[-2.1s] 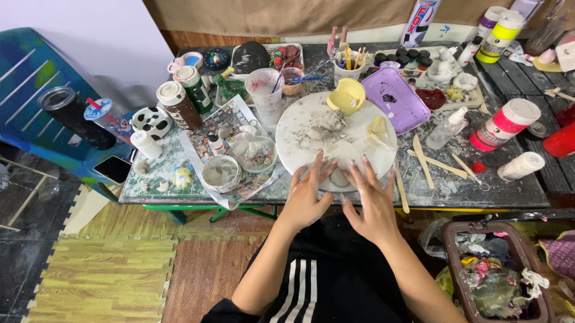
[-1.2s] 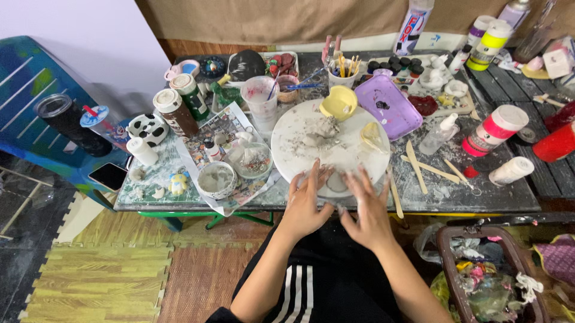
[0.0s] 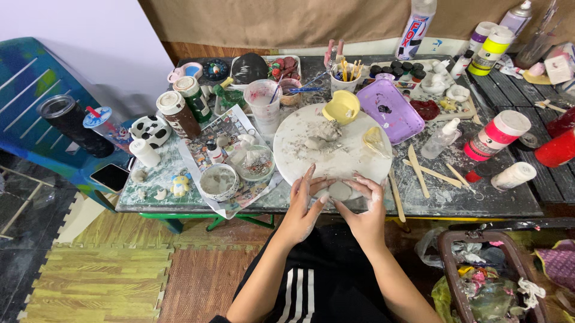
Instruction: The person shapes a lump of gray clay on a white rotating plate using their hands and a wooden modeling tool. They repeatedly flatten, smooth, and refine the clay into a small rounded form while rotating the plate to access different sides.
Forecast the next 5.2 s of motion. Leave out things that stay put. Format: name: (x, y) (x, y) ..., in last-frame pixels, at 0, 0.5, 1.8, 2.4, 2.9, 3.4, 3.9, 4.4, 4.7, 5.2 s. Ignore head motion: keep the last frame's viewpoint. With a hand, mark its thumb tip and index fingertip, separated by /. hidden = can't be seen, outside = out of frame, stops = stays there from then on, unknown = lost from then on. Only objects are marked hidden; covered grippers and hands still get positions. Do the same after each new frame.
small gray clay disc: (340, 191) (336, 200) (334, 205) (335, 194) (340, 185) (340, 179) (337, 173) (337, 177) stops
left hand: (326, 199)/(313, 165) (309, 188)/(330, 193) (321, 205)/(338, 192) (327, 196)/(330, 184) (334, 187)/(335, 172) (331, 178)/(332, 170) (330, 170)/(330, 162) (330, 173)/(331, 166) (319, 166)/(329, 164) (328, 172)/(332, 170)
right hand: (334, 202)/(359, 181) (334, 212)/(364, 190) (326, 219)/(343, 186) (330, 209)/(340, 177) (339, 198)/(348, 173) (339, 193)/(344, 164) (339, 186)/(342, 158) (338, 190)/(343, 161) (338, 190)/(345, 162) (342, 191)/(346, 167)

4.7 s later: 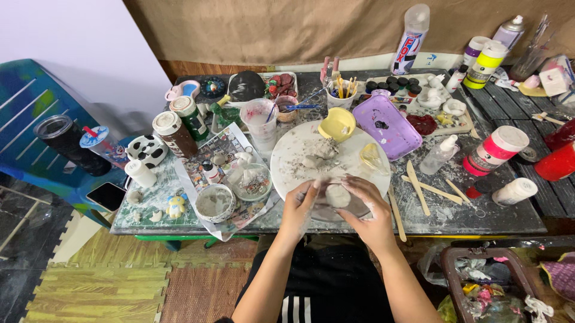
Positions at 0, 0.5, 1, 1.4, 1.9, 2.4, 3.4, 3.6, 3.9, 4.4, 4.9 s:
small gray clay disc: (337, 196) (338, 199) (338, 203) (336, 197) (331, 203) (344, 201) (356, 197) (353, 202) (350, 197) (347, 206) (348, 211)
left hand: (317, 186)/(327, 184) (326, 192)/(331, 189) (328, 195)/(329, 193) (317, 186)/(325, 189) (323, 194)/(322, 180) (328, 199)/(329, 180) (351, 201)/(346, 183) (345, 196)/(336, 175) (341, 193)/(326, 174) (339, 197)/(322, 173) (341, 206)/(331, 183)
right hand: (337, 211)/(343, 184) (341, 212)/(344, 188) (342, 214)/(345, 189) (337, 215)/(341, 188) (332, 216)/(337, 191) (342, 217)/(352, 190) (344, 212)/(361, 183) (347, 216)/(364, 183) (344, 221)/(364, 191) (338, 222)/(360, 190) (336, 222)/(363, 193)

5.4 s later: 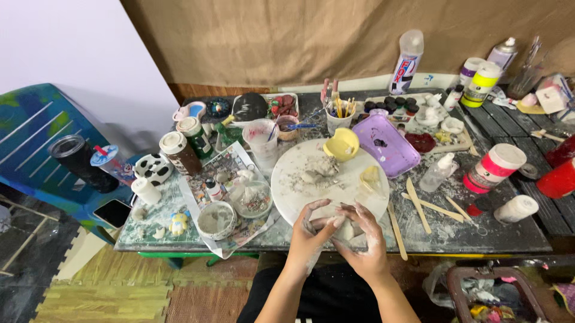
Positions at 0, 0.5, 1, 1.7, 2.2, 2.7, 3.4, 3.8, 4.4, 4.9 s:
left hand: (338, 220)/(330, 200) (331, 218)/(337, 211) (331, 218)/(337, 214) (330, 225)/(332, 219) (324, 220)/(330, 215) (327, 221)/(332, 220) (325, 222)/(330, 214) (327, 221)/(331, 215) (326, 222)/(337, 218) (330, 225)/(338, 222)
right hand: (331, 237)/(355, 203) (332, 239)/(356, 206) (335, 239)/(357, 209) (328, 243)/(350, 205) (330, 238)/(349, 206) (335, 240)/(349, 209) (335, 238)/(342, 208) (330, 245)/(343, 203) (342, 230)/(341, 207) (348, 227)/(341, 212)

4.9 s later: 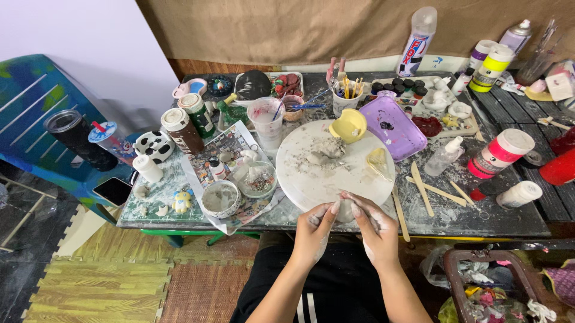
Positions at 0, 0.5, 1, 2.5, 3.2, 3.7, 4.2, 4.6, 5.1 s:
left hand: (336, 207)/(344, 205) (339, 210)/(344, 207) (346, 214)/(350, 207) (338, 207)/(349, 217) (334, 210)/(348, 211) (337, 204)/(351, 206) (332, 204)/(341, 196) (317, 203)/(309, 180) (348, 223)/(326, 180)
right hand: (355, 210)/(349, 195) (355, 213)/(348, 206) (365, 206)/(353, 201) (346, 224)/(341, 220) (338, 229)/(335, 224) (336, 226)/(333, 220) (345, 217)/(339, 210) (351, 200)/(360, 193) (356, 217)/(360, 201)

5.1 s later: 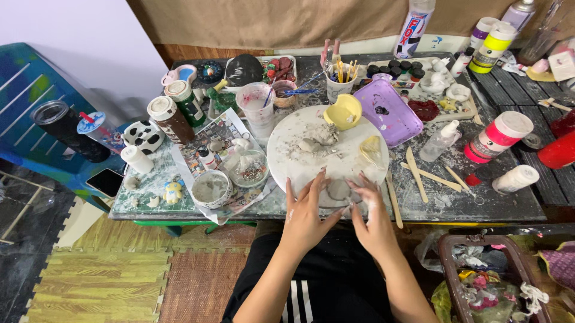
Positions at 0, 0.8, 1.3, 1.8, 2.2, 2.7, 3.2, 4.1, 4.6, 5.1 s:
small gray clay disc: (338, 189) (329, 191) (322, 190) (323, 190) (325, 190) (329, 190) (331, 189) (336, 181) (326, 182) (324, 180)
wooden modeling knife: (416, 174) (416, 174) (426, 178) (402, 186) (359, 188) (382, 202) (378, 205) (369, 194) (374, 212) (370, 184)
left hand: (343, 212)/(320, 168) (335, 204)/(316, 169) (324, 204)/(311, 170) (328, 206)/(314, 171) (324, 203)/(315, 176) (321, 197)/(317, 172) (322, 194)/(324, 177) (339, 198)/(329, 165) (327, 194)/(320, 162) (327, 197)/(323, 167)
right hand: (351, 206)/(356, 189) (412, 200)/(421, 196) (434, 189)/(438, 184) (414, 195)/(419, 194) (373, 195)/(371, 186) (395, 205)/(388, 198) (383, 209)/(379, 201) (376, 199)/(368, 188) (374, 210)/(368, 200) (361, 179)/(365, 185)

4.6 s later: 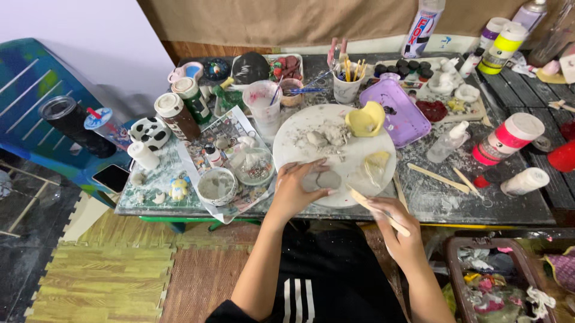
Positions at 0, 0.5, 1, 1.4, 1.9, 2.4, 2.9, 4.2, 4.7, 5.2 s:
wooden modeling knife: (379, 212) (377, 181) (351, 168) (357, 162) (349, 160) (372, 163) (360, 165) (376, 163) (361, 165) (371, 150)
right hand: (378, 209)/(372, 199) (365, 178)/(369, 184) (342, 167)/(346, 169) (348, 160)/(351, 164) (340, 161)/(343, 158) (360, 166)/(362, 168) (350, 169)/(352, 170) (367, 159)/(362, 161) (353, 165)/(350, 164) (366, 151)/(360, 148)

